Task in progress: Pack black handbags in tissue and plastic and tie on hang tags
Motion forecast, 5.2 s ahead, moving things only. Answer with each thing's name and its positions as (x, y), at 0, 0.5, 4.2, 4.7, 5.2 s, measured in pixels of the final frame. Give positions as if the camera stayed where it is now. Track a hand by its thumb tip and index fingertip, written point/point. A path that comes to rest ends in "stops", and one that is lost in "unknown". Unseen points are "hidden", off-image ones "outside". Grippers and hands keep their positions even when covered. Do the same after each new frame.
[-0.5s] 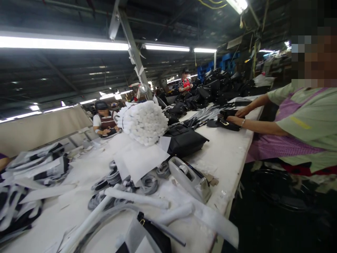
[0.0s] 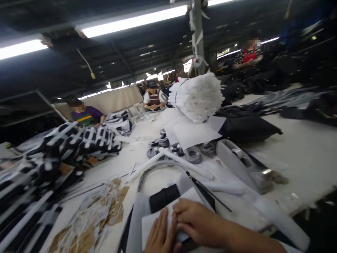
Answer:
black handbag wrapped in tissue: (166, 207) (171, 208) (171, 225) (173, 221) (171, 223)
white rectangular foam pad: (171, 218) (173, 219) (171, 238) (169, 240) (169, 241)
white foam tube: (184, 164) (175, 160) (195, 193) (191, 195) (198, 201)
left hand: (175, 239)/(174, 219) (177, 242)/(175, 219) outside/(183, 237) outside/(183, 235) outside/(182, 235)
right hand: (177, 228)/(175, 235) (191, 166)/(185, 160) (171, 190)/(170, 193) (179, 187)/(177, 185) outside

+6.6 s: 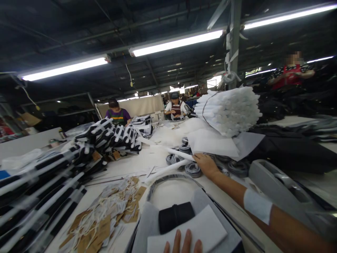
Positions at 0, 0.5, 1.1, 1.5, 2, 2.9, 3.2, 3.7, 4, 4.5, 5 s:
black handbag wrapped in tissue: hidden hidden (180, 233) (179, 236) (176, 235) (174, 237) (173, 236) (172, 232) (174, 228) (173, 227) (170, 227)
white rectangular foam pad: hidden hidden (185, 243) (184, 244) (178, 239) (175, 241) (174, 240) (174, 238) (173, 236) (171, 235) (170, 235)
white foam tube: (183, 155) (190, 159) stops
translucent plastic wrapping strip: hidden hidden hidden hidden hidden (274, 202) (273, 199) (262, 196) (330, 198) (296, 231) (291, 225)
right hand: (198, 161)/(193, 159) outside/(201, 242) outside/(248, 227) outside/(223, 239) (232, 244)/(221, 236) (288, 225)/(285, 233) (286, 216)/(274, 214) (265, 194)/(260, 193) (330, 166)/(323, 163) outside/(287, 233) (291, 216)/(282, 217)

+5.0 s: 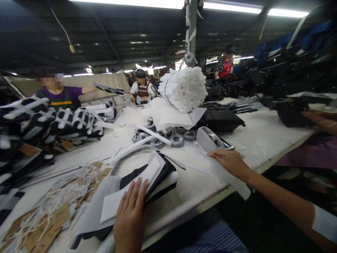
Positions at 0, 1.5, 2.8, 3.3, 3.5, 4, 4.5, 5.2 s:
black handbag wrapped in tissue: (133, 187) (135, 185) (143, 187) (143, 188) (143, 188) (145, 186) (142, 186) (143, 187)
white rectangular foam pad: (133, 192) (138, 185) (150, 187) (150, 187) (150, 187) (152, 187) (149, 187) (148, 190)
translucent plastic wrapping strip: (211, 160) (180, 174) (155, 161) (160, 163) (161, 161) (156, 156) (154, 147) (168, 192)
left hand: (140, 202)/(145, 183) (142, 196)/(150, 180) (161, 198)/(162, 186) (161, 198)/(161, 186) (161, 197)/(161, 186) (163, 198)/(163, 186) (161, 197)/(162, 185) (159, 201)/(161, 186)
right hand: (211, 155)/(207, 158) (180, 168)/(177, 166) (150, 158)/(153, 157) (155, 161)/(158, 158) (155, 159)/(158, 158) (150, 154)/(155, 154) (146, 140)/(150, 142) (179, 188)/(160, 187)

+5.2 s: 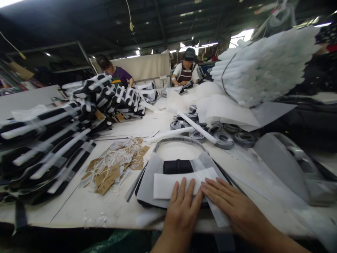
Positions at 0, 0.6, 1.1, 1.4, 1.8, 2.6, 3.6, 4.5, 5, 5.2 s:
translucent plastic wrapping strip: (212, 200) (220, 214) (218, 205) (218, 208) (219, 211) (222, 226) (228, 247) (226, 212) (211, 188) (212, 189)
left hand: (197, 203)/(202, 188) (206, 213)/(215, 201) (206, 209)/(213, 200) (206, 211)/(213, 201) (203, 211)/(213, 201) (201, 219)/(213, 198) (209, 208)/(214, 196) (207, 206)/(213, 196) (207, 205)/(208, 194) (204, 203)/(206, 194)
right hand: (227, 203)/(202, 190) (234, 238)/(225, 227) (195, 170)/(193, 165) (195, 169)/(196, 168) (217, 208)/(204, 184) (234, 224)/(220, 216) outside/(223, 246) (245, 229)/(225, 224) (209, 180)/(201, 176) (208, 180)/(202, 174)

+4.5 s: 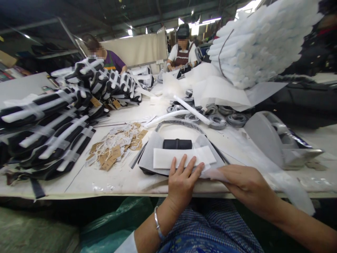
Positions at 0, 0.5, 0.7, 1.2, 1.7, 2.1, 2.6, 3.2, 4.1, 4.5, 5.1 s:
translucent plastic wrapping strip: (211, 173) (201, 158) stops
left hand: (197, 173)/(203, 165) (197, 171)/(198, 164) (194, 170)/(197, 164) (194, 171)/(198, 166) (196, 174)/(202, 161) (191, 176)/(202, 162) (191, 177)/(202, 162) (188, 175)/(202, 163) (191, 176)/(203, 162) (197, 175)/(203, 162) (198, 172)/(201, 163)
right hand: (224, 182)/(209, 181) (199, 153)/(193, 150) (199, 153)/(194, 149) (197, 150)/(190, 138) (200, 144)/(193, 137) (308, 125)/(298, 131) (294, 128)/(292, 136) outside (336, 190)/(305, 172) unknown

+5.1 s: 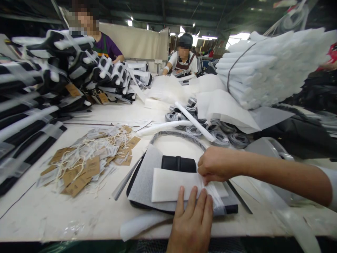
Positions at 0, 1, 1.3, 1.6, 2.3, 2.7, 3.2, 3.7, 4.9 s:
black handbag wrapped in tissue: (178, 183) (179, 181) (180, 182) (180, 182) (180, 182) (179, 182) (180, 180) (182, 179) (182, 172)
white rectangular foam pad: (189, 186) (189, 186) (190, 186) (189, 186) (188, 187) (186, 187) (187, 185) (185, 184) (188, 169)
translucent plastic wrapping strip: (213, 193) (209, 188) (209, 187) (210, 188) (211, 191) (211, 192) (213, 192) (212, 195) (210, 167)
left hand: (212, 217)/(212, 199) (210, 206)/(211, 204) (209, 203)/(210, 204) (208, 203)/(210, 205) (206, 210)/(210, 201) (204, 214)/(210, 199) (205, 218)/(212, 199) (160, 201)/(178, 189) (158, 196)/(172, 183)
right hand: (205, 182)/(210, 178) (200, 172)/(200, 160) (196, 161)/(197, 156) (197, 167)/(192, 159) (196, 169)/(190, 162) (205, 186)/(185, 159) (205, 172)/(196, 162) (221, 209)/(211, 197) (208, 235)/(197, 219)

